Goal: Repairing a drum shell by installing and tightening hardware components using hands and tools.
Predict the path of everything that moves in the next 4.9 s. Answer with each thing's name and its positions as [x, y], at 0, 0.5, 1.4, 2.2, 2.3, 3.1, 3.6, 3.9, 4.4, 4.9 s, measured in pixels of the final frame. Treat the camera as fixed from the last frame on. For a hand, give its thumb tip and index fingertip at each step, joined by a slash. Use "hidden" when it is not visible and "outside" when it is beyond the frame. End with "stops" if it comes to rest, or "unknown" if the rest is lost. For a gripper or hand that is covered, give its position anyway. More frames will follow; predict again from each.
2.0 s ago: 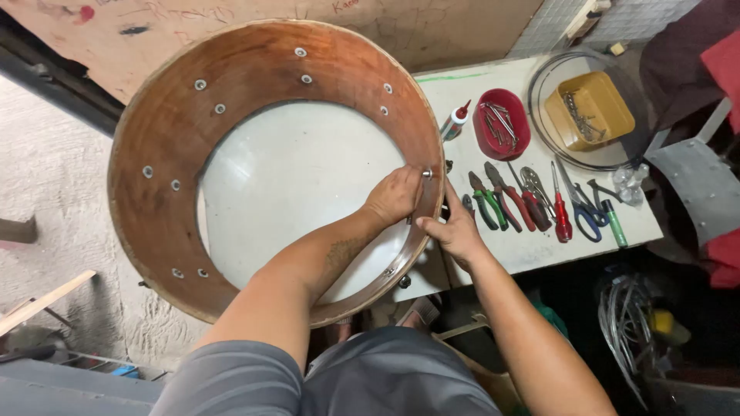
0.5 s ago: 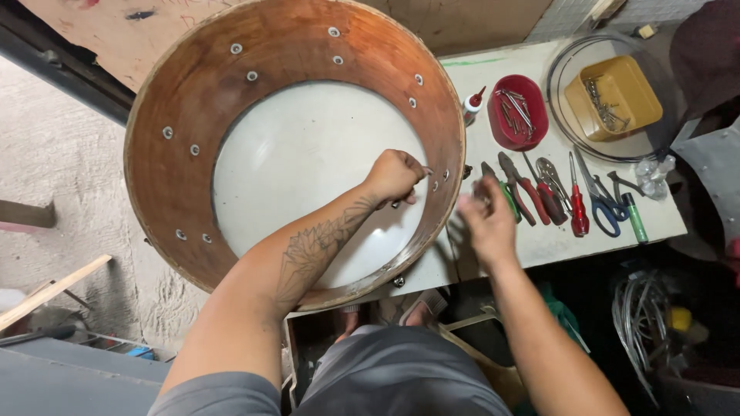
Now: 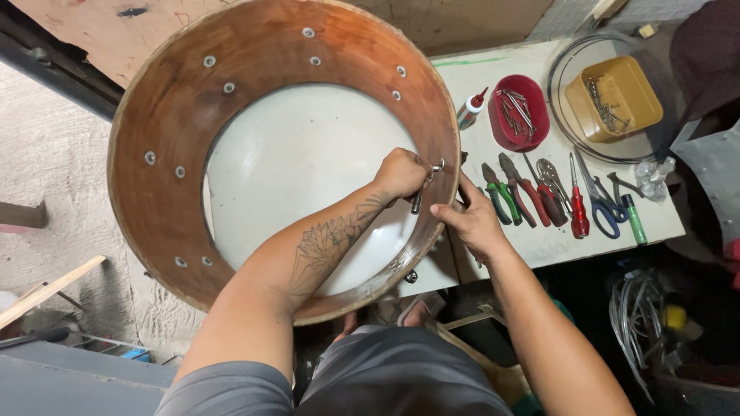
wooden drum shell: [283, 159] [274, 168] stops
L-shaped metal socket wrench: [423, 186] [417, 170] [422, 175] [406, 185] [405, 180] [417, 157] [422, 171] [414, 170] [409, 169] [413, 155]
left hand: [425, 169]/[429, 182] [423, 161]/[423, 168] [428, 168]/[421, 170] [408, 168]/[410, 177] [414, 164]/[412, 175] [421, 159]/[418, 172] [424, 168]/[417, 164] [416, 166]/[412, 162] [417, 162]/[417, 169] [420, 160]/[420, 169]

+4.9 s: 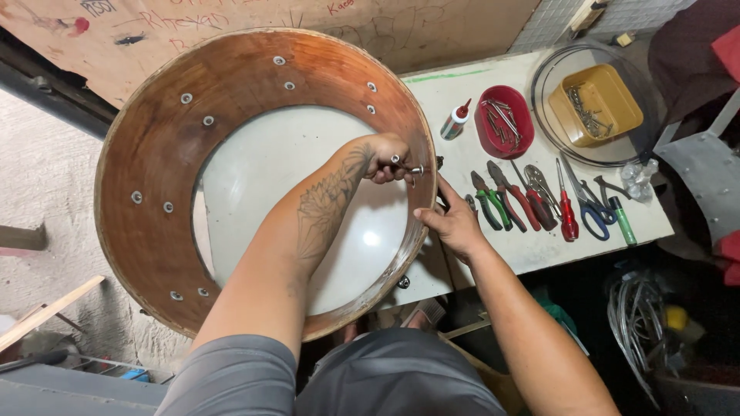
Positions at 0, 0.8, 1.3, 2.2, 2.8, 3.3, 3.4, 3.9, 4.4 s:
L-shaped metal socket wrench: [402, 166] [414, 167] [408, 170] [393, 179] [343, 181] [381, 199] [394, 207] [414, 195] [413, 185]
left hand: [409, 171]/[410, 180] [413, 170]/[410, 181] [411, 176]/[410, 183] [392, 185]/[397, 173] [350, 181]/[348, 178] [393, 192]/[390, 194] [405, 188]/[402, 198] [415, 184]/[415, 195] [418, 187]/[420, 196]
right hand: [415, 213]/[431, 171] [411, 216]/[429, 174] [414, 217]/[432, 175] [414, 219]/[434, 178] [409, 166]/[412, 125] [460, 178]/[484, 165] [438, 213]/[458, 192] [425, 231]/[445, 190] [425, 231]/[444, 188]

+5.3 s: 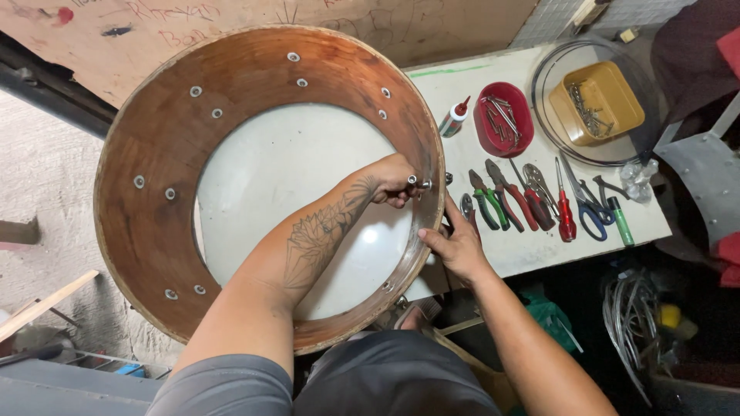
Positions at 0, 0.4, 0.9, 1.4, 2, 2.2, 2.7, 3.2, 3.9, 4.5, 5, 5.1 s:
wooden drum shell: [269, 188] [266, 188] [266, 187] [268, 189] [266, 190] [270, 189] [272, 164] [269, 163] [274, 171] stops
L-shaped metal socket wrench: [416, 183] [416, 182] [417, 180] [418, 193] [394, 190] [361, 199] [378, 193] [396, 216] [411, 189] [415, 181] [419, 189] [417, 199]
left hand: [420, 185]/[420, 192] [428, 186]/[418, 194] [426, 186]/[416, 193] [421, 204]/[417, 211] [398, 200]/[392, 192] [361, 205]/[361, 201] [388, 187]/[386, 189] [404, 194]/[403, 196] [419, 181]/[418, 192] [417, 173]/[418, 184] [423, 179]/[420, 189] [424, 181]/[415, 184]
right hand: [424, 232]/[445, 188] [420, 230]/[442, 187] [420, 232]/[442, 186] [421, 231]/[443, 187] [421, 229]/[444, 190] [423, 224]/[439, 186] [421, 126]/[432, 101] [392, 249]/[434, 209] [422, 228]/[440, 181] stops

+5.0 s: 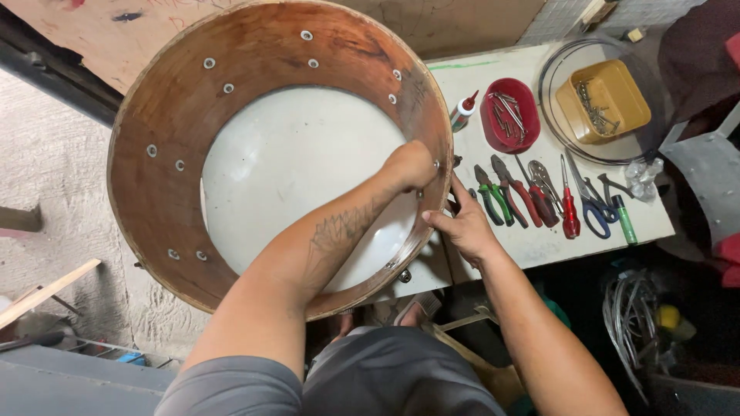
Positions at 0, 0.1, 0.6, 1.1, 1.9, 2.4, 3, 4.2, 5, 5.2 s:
L-shaped metal socket wrench: [424, 179] [422, 189] [408, 172] [418, 173] [422, 169] [419, 171] [421, 169] [343, 174] [377, 192] [388, 202]
left hand: [429, 169]/[425, 179] [430, 171]/[421, 174] [411, 166]/[410, 163] [429, 164]/[425, 176] [425, 162]/[428, 173] [424, 166]/[429, 179] [428, 164]/[427, 176] [345, 177]/[352, 168] [381, 193]/[380, 191] [399, 183]/[398, 186]
right hand: [424, 216]/[446, 169] [427, 216]/[449, 170] [425, 214]/[447, 168] [426, 214]/[448, 168] [424, 217]/[448, 172] [424, 216]/[448, 172] [423, 218]/[447, 172] [413, 194]/[427, 146] [411, 238]/[453, 213] [405, 238]/[435, 193]

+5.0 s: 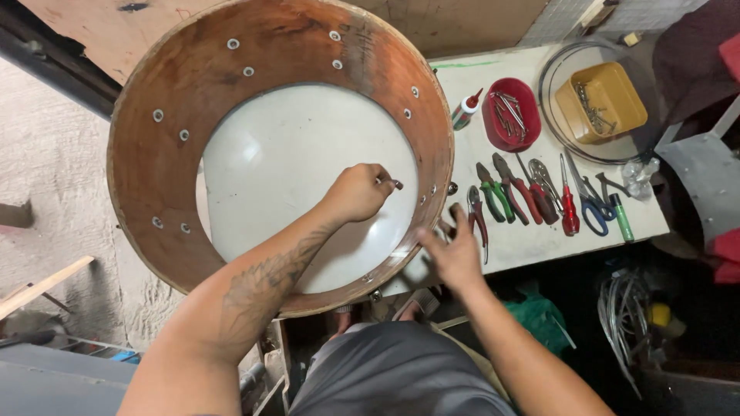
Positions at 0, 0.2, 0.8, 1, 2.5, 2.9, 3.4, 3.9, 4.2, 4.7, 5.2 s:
wooden drum shell: [281, 154] [283, 153] [293, 150] [292, 147] [293, 154] [294, 154] [293, 151] [291, 154] [291, 155] [295, 157] [299, 155]
L-shaped metal socket wrench: [386, 185] [396, 195] [430, 172] [429, 168] [414, 184] [429, 173] [433, 158] [432, 177] [434, 177] [373, 180] [364, 160]
left hand: [391, 185]/[389, 184] [408, 176]/[406, 180] [435, 166]/[432, 173] [434, 165]/[433, 170] [419, 169]/[417, 161] [440, 161]/[435, 172] [437, 163]/[436, 171] [435, 173]/[430, 180] [436, 177]/[436, 166] [378, 166]/[380, 157] [361, 161]/[370, 152]
right hand: [421, 230]/[461, 206] [415, 230]/[444, 187] [434, 209]/[459, 167] [433, 210]/[458, 167] [436, 211]/[461, 170] [435, 211]/[461, 166] [434, 211]/[461, 168] [435, 213]/[459, 171] [436, 213]/[461, 172] [408, 243]/[457, 195] [443, 180]/[454, 125]

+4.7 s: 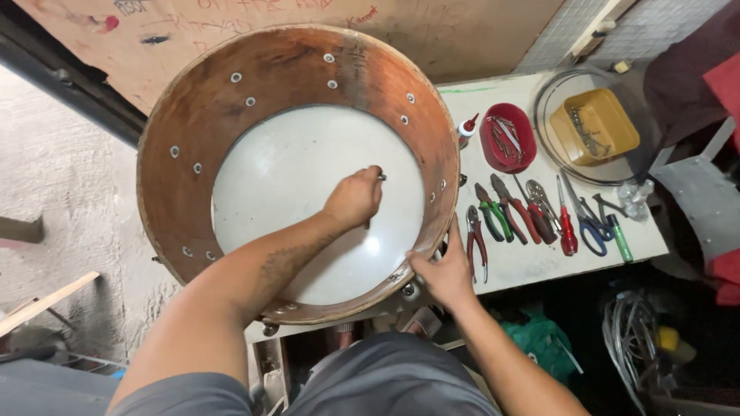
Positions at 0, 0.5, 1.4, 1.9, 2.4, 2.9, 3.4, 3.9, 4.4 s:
L-shaped metal socket wrench: [373, 196] [365, 178] [426, 199] [432, 185] [431, 206] [414, 208] [431, 190] [435, 190] [435, 199]
left hand: [378, 183]/[380, 175] [362, 178]/[370, 170] [442, 193]/[434, 195] [435, 186]/[433, 196] [439, 195]/[434, 192] [423, 190]/[422, 188] [435, 187]/[435, 194] [437, 190]/[434, 197] [435, 201]/[434, 195]
right hand: [406, 257]/[453, 211] [439, 197]/[449, 145] [433, 230]/[458, 193] stops

